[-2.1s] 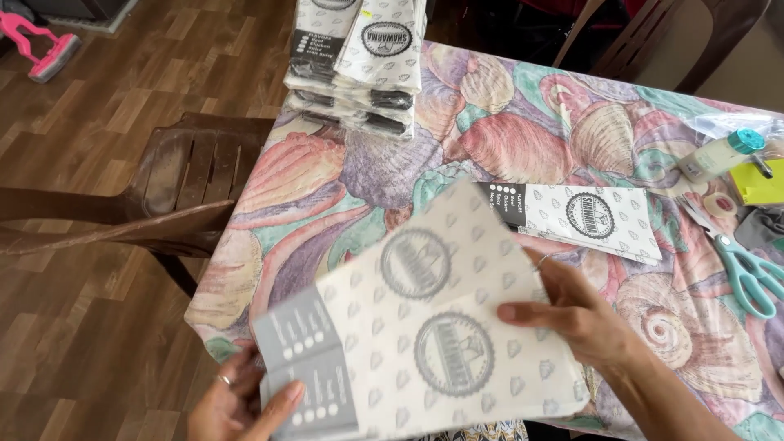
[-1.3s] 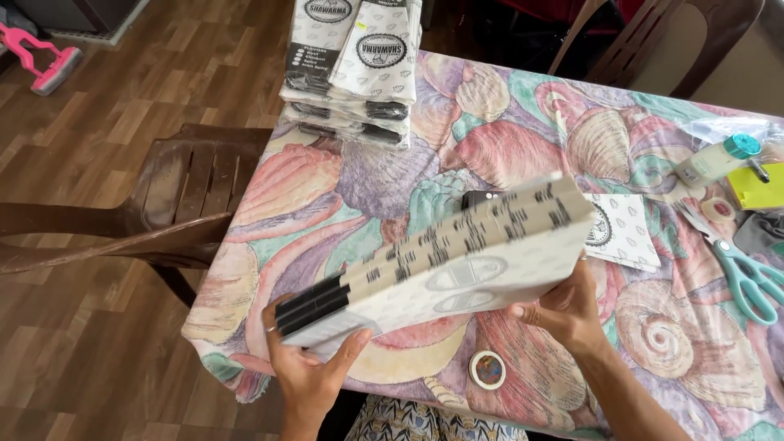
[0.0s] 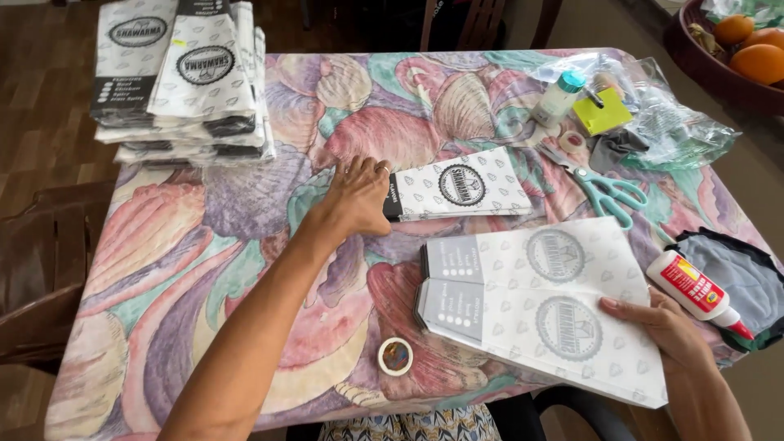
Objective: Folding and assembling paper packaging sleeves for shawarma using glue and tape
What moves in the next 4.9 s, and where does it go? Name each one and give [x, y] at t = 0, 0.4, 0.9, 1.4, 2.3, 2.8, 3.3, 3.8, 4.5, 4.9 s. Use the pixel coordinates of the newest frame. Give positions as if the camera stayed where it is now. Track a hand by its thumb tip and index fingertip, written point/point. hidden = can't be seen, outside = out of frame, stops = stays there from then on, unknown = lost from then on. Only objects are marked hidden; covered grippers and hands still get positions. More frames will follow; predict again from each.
stack of flat shawarma sleeve sheets: [539, 300] [538, 302] [539, 302] [540, 302] [477, 279] [472, 274] stops
pile of folded shawarma sleeves: [441, 190] [446, 191] [421, 193] [305, 256] stops
left hand: [380, 225]/[387, 159] [376, 220]/[392, 163] [349, 234]/[350, 210] [338, 321]/[231, 253] [345, 348]/[344, 305] [396, 355]/[362, 282] [399, 351]/[361, 280] [390, 356]/[360, 282] [401, 361]/[367, 287] [406, 359]/[380, 322]
right hand: [605, 306]/[605, 300] [602, 311]/[597, 295] [603, 308]/[597, 291] [602, 308]/[598, 294] [530, 263]/[527, 248] [561, 335]/[579, 260] [551, 367]/[578, 291] [558, 363]/[579, 312] [553, 362]/[571, 306] [529, 356]/[540, 310]

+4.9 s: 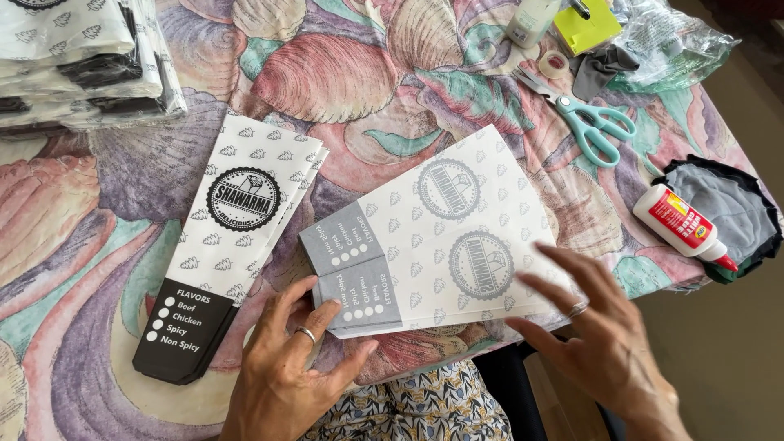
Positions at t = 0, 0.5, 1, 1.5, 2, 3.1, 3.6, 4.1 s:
left hand: [370, 346]/[335, 309] [367, 337]/[334, 309] [367, 339]/[335, 309] [367, 341]/[335, 310] [367, 340]/[336, 307] [366, 329]/[339, 312] [368, 344]/[339, 312] [361, 337]/[345, 326]
right hand: [507, 326]/[518, 276] [454, 329]/[458, 311] [464, 322]/[458, 304] [469, 319]/[458, 303] [463, 320]/[457, 303] [431, 333]/[437, 312] [426, 321]/[420, 315] [428, 317]/[420, 312]

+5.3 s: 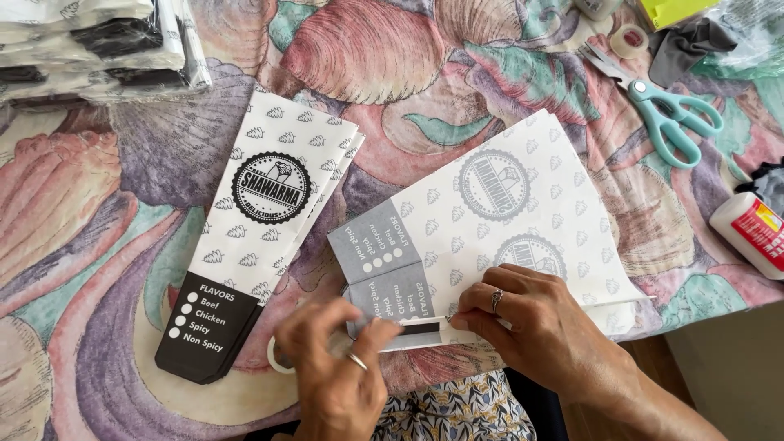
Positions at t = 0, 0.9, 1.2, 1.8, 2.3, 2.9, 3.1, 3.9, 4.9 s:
left hand: [370, 322]/[396, 319] [475, 393]/[457, 323] [445, 359]/[501, 319] [429, 349]/[531, 317] [412, 335]/[530, 312] [403, 327]/[533, 315] [400, 330]/[533, 317] [430, 350]/[446, 323] [396, 334]/[529, 310]
right hand: [453, 316]/[461, 314] [504, 314]/[511, 314] [514, 317]/[545, 316] [534, 309]/[540, 290] [595, 305]/[601, 303] [594, 302]/[603, 299] [598, 306]/[612, 299] [321, 343]/[273, 362] [582, 333]/[569, 317]

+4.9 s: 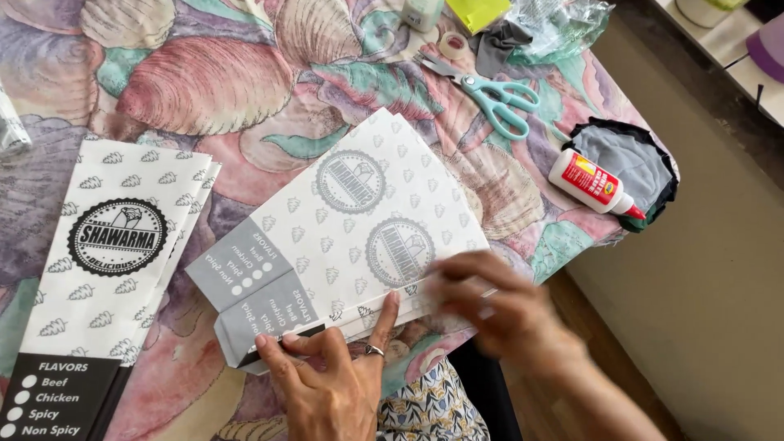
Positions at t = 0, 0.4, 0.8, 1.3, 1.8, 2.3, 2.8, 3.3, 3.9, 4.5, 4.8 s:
single shawarma paper sleeve: [347, 234] [348, 235] [341, 239] [334, 253] [335, 253] [340, 243] [338, 242] [341, 240] [341, 240] [336, 230] [348, 220]
small round white-rimmed cap: hidden [466, 275] [434, 294] [373, 321] [309, 350] [354, 328] [272, 352] [186, 377] [177, 378] stops
left hand: [287, 353]/[400, 291] [298, 358]/[398, 291] [315, 362]/[398, 296] [375, 392]/[315, 341] [401, 412]/[319, 348] [376, 333]/[351, 316] [358, 347]/[320, 327] [210, 390]/[175, 363] [334, 370]/[335, 343] [332, 371]/[334, 338] [362, 338]/[322, 299]
right hand: [447, 299]/[431, 287] [459, 296]/[456, 277] [441, 309]/[430, 294] [391, 349]/[377, 320] [320, 362]/[299, 306] [382, 335]/[368, 321] [381, 332]/[365, 317] [374, 310]/[360, 317] [362, 327]/[354, 315] [341, 320]/[324, 307] [333, 302]/[341, 304]

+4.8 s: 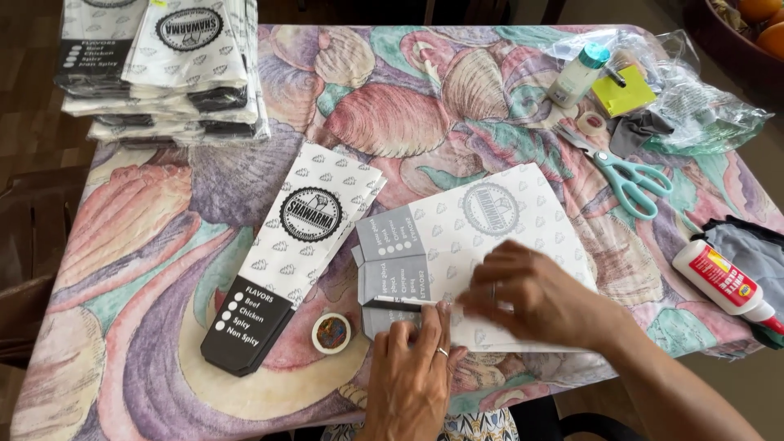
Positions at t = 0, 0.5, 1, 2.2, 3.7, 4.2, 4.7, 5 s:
single shawarma paper sleeve: [478, 247] [479, 255] [492, 279] [486, 277] [482, 281] [485, 275] [486, 276] [495, 281]
small round white-rimmed cap: [331, 332] [331, 332] [331, 332] [331, 332] [331, 332] [331, 332] [389, 287] [425, 260]
left hand: [464, 353]/[440, 307] [472, 356]/[439, 306] [476, 352]/[443, 317] [400, 317]/[415, 302] [444, 333]/[455, 311] [471, 348]/[478, 309] [469, 348]/[478, 313] [478, 351]/[492, 316]
right hand: [459, 309]/[464, 314] [451, 191]/[453, 190] [493, 328]/[481, 310] [579, 325]/[564, 310] [589, 344]/[567, 321] [558, 334]/[549, 325] [353, 318]/[358, 323] [440, 274]/[421, 255]

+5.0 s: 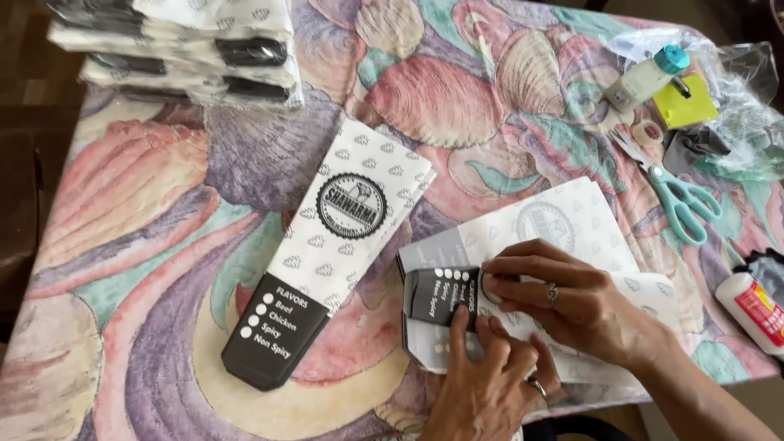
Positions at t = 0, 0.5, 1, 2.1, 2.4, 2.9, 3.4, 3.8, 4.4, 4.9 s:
single shawarma paper sleeve: [545, 306] [535, 311] [543, 329] [531, 322] [514, 320] [520, 325] [529, 321] [543, 328] [337, 243] [333, 234]
small round white-rimmed cap: [492, 285] hidden hidden [421, 304] [619, 297] [626, 299] [632, 302] [675, 301] [676, 301] [684, 303]
left hand: [519, 379]/[541, 345] [521, 366]/[533, 343] [521, 364]/[538, 355] [517, 401]/[529, 355] [514, 417]/[523, 354] outside/[525, 353] [482, 386]/[520, 356] [501, 354]/[551, 348] [261, 260]/[277, 247] [336, 302]/[279, 245]
right hand: [511, 304]/[491, 281] [504, 293]/[487, 271] [481, 289]/[447, 293] [420, 321]/[393, 299] [629, 318]/[613, 293] [526, 310]/[508, 289] [645, 327]/[627, 303] [675, 316]/[675, 297] [673, 315]/[674, 299] [682, 318]/[687, 290]

